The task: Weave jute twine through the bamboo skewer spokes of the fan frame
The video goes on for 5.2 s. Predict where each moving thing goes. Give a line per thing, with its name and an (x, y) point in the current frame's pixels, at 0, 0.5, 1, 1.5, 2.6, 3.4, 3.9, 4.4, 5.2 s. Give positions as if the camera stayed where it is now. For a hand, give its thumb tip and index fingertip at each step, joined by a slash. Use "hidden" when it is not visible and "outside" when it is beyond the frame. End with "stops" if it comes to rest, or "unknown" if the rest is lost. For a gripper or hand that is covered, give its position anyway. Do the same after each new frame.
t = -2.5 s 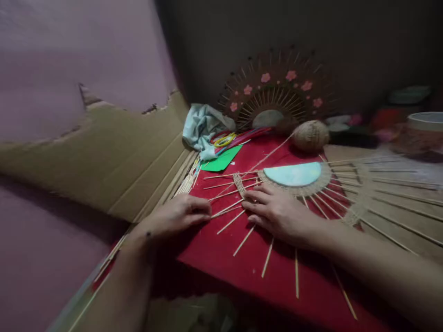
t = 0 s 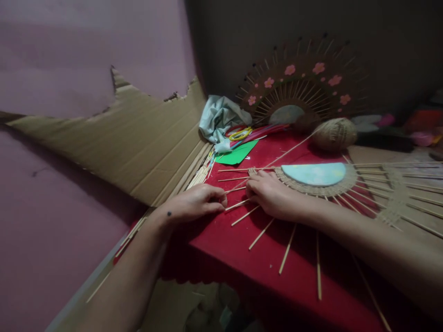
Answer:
bamboo skewer fan frame with pale blue hub: (316, 196) (317, 197) (320, 203) (320, 201) (319, 205) stops
strand of jute twine: (271, 163) (273, 168) (275, 173) (278, 172) (260, 142) (254, 152) (249, 164) (251, 164) (255, 158)
left hand: (225, 209)/(222, 213) (231, 178)/(231, 178) (246, 180)/(243, 181) (245, 181)/(242, 181) (231, 169)/(228, 172) (228, 172)/(222, 175) (222, 196)/(215, 196) (219, 204)/(216, 199) (226, 185)/(221, 185)
right hand: (250, 194)/(250, 199) (255, 198)/(252, 202) (272, 210)/(259, 210) (258, 200)/(254, 202) (254, 201)/(247, 200) (251, 192)/(247, 195) (252, 193)/(245, 197) (253, 193)/(248, 194) (254, 191)/(249, 196)

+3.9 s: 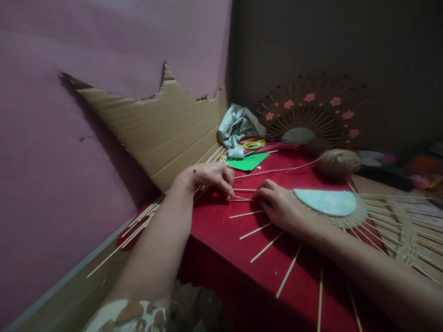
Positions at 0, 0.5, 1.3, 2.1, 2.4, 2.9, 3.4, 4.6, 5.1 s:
bamboo skewer fan frame with pale blue hub: (325, 224) (325, 224) (324, 223) (326, 221) (326, 220) (326, 221) (325, 220) (329, 220) (335, 217)
strand of jute twine: (269, 172) (269, 172) (272, 168) (281, 169) (280, 166) (281, 166) (287, 169) (290, 167) (299, 164)
left hand: (235, 197)/(226, 196) (228, 205)/(226, 199) (237, 188)/(233, 187) (252, 175)/(250, 174) (251, 175)/(249, 176) (252, 176)/(250, 177) (260, 188)/(265, 188) (260, 175)/(267, 177) (277, 202)/(271, 196)
right hand: (262, 200)/(254, 203) (262, 201)/(257, 201) (263, 199)/(258, 203) (268, 204)/(259, 203) (267, 203)/(259, 197) (274, 195)/(264, 194) (271, 195)/(261, 191) (280, 243)/(271, 205) (295, 229)/(291, 188)

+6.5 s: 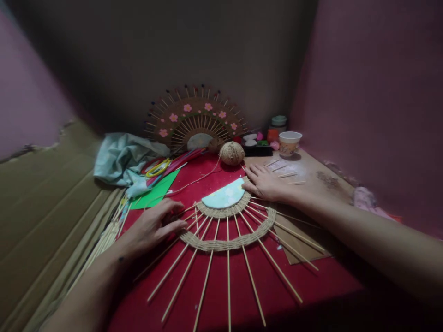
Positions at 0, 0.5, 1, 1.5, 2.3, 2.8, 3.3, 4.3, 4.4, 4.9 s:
left hand: (188, 223)/(185, 212) (188, 224)/(186, 216) (191, 222)/(193, 202) (210, 241)/(208, 201) (181, 207)/(186, 193) (161, 224)/(166, 220) (165, 221)/(161, 225) (144, 235)/(146, 236) (139, 237)/(142, 237) (134, 231)/(130, 233)
right hand: (242, 185)/(245, 168) (203, 249)/(198, 205) (200, 253)/(197, 207) (223, 186)/(231, 163) (242, 179)/(255, 170) (186, 218)/(184, 211) (172, 223)/(177, 222) (171, 209)/(162, 211) (172, 206)/(165, 207) (178, 207)/(173, 208)

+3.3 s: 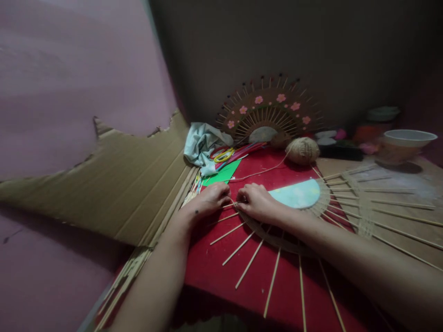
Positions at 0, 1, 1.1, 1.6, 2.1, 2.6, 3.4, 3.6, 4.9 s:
bamboo skewer fan frame with pale blue hub: (296, 218) (301, 209) (300, 208) (299, 210) (293, 211) (292, 213) (288, 210) (290, 210) (289, 207)
strand of jute twine: (255, 173) (257, 166) (257, 168) (253, 169) (257, 175) (250, 165) (251, 179) (266, 184) (283, 181)
left hand: (230, 200)/(227, 202) (218, 206)/(218, 207) (214, 206)/(214, 207) (210, 200)/(206, 201) (236, 198)/(234, 200) (226, 178)/(227, 174) (234, 195)/(232, 198) (232, 198)/(232, 199) (241, 210)/(241, 210)
right hand: (236, 204)/(239, 204) (240, 191)/(231, 190) (240, 188)/(233, 188) (242, 191)/(237, 190) (237, 195)/(234, 195) (232, 199)/(231, 202) (248, 202)/(251, 208) (257, 215)/(256, 221) (266, 213)/(262, 212)

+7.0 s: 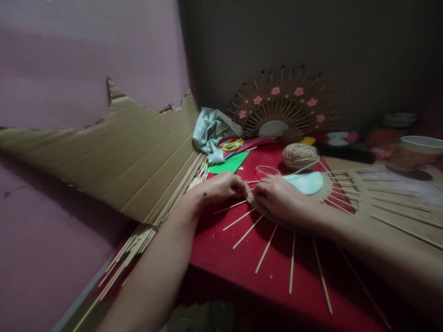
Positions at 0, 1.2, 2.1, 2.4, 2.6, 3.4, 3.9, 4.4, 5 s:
strand of jute twine: (266, 172) (269, 200) (268, 194) (268, 194) (271, 194) (272, 198) (272, 198) (272, 191) (279, 198)
left hand: (245, 198)/(249, 202) (236, 200)/(245, 201) (235, 201)/(245, 201) (235, 201)/(246, 202) (235, 202)/(245, 204) (235, 202)/(245, 202) (234, 201)/(245, 202) (235, 201)/(245, 203) (240, 198)/(245, 195)
right hand: (257, 196)/(257, 201) (213, 229)/(211, 226) (236, 225)/(228, 236) (231, 226)/(229, 234) (235, 218)/(223, 222) (228, 224)/(224, 218) (217, 228)/(233, 219) (261, 210)/(260, 214) (278, 215)/(287, 224)

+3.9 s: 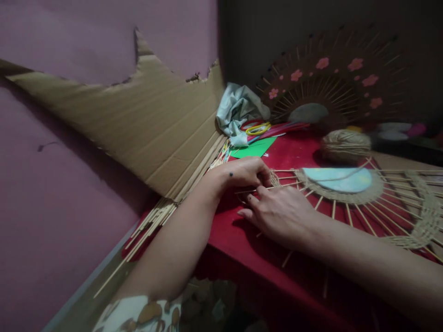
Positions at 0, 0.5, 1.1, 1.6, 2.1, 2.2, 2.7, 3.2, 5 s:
strand of jute twine: (306, 189) (304, 182) (313, 191) (313, 193) (314, 196) (313, 197) (303, 200) (298, 228) (295, 225)
left hand: (257, 188)/(268, 191) (258, 188)/(269, 191) (263, 185)/(269, 182) (267, 187)/(272, 180) (281, 199)/(286, 200) (280, 199)/(283, 200) (286, 206)/(281, 201) (281, 207)/(280, 201) (279, 205)/(279, 199)
right hand: (239, 212)/(254, 205) (288, 201)/(285, 205) (310, 209)/(319, 220) (315, 218)/(318, 225) (313, 212)/(320, 225) (313, 214)/(319, 228) (297, 236)/(294, 247) (271, 254)/(269, 260) (310, 236)/(295, 232)

